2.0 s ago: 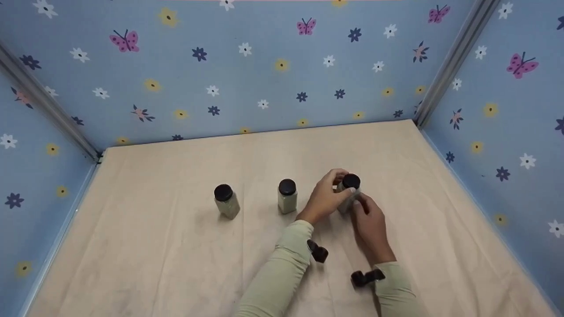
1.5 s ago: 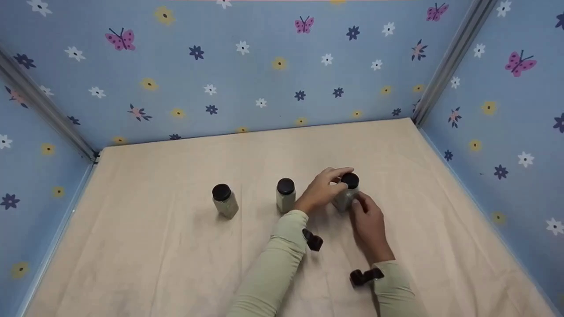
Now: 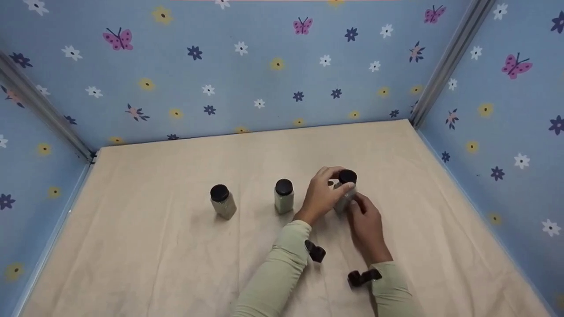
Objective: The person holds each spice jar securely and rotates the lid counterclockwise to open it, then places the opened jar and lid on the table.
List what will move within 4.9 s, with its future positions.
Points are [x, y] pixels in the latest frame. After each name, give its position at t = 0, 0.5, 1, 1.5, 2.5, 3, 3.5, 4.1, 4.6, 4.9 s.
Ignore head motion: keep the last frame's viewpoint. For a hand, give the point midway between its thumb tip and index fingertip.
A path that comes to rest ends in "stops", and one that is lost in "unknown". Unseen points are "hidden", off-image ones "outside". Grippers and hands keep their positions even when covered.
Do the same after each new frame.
black jar lid: [347, 177] [338, 183] [335, 199] [334, 207] [334, 222] [338, 226] [339, 227] [339, 229] [338, 232] [339, 234]
left hand: [343, 172] [335, 180] [331, 195] [332, 205] [334, 219] [336, 222] [336, 223] [336, 225] [337, 225] [333, 220]

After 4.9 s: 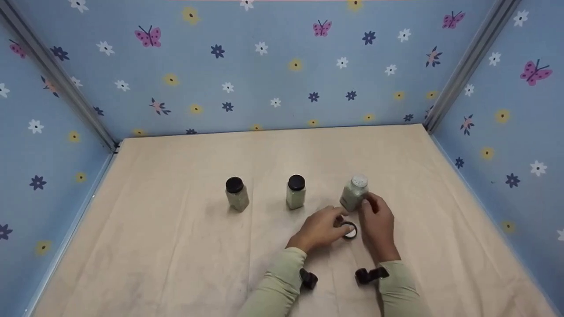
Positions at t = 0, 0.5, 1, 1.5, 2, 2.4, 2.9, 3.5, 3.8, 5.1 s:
left hand: [343, 217] [324, 214] [305, 211] [297, 209] [291, 209] [287, 209] [281, 208] [277, 205] [275, 200] [277, 186]
right hand: [359, 192] [360, 197] [349, 200] [328, 197] [309, 190] [301, 187] stops

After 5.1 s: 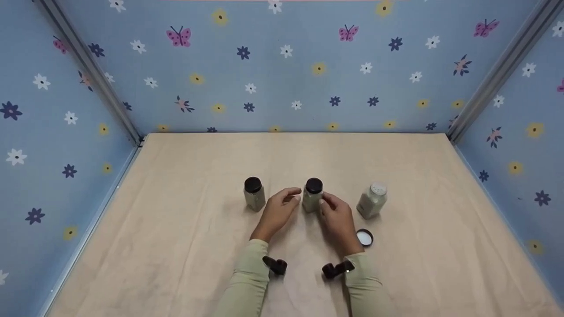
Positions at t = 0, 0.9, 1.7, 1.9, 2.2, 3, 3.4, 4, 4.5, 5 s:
left hand: [294, 189] [303, 183] [304, 180] stops

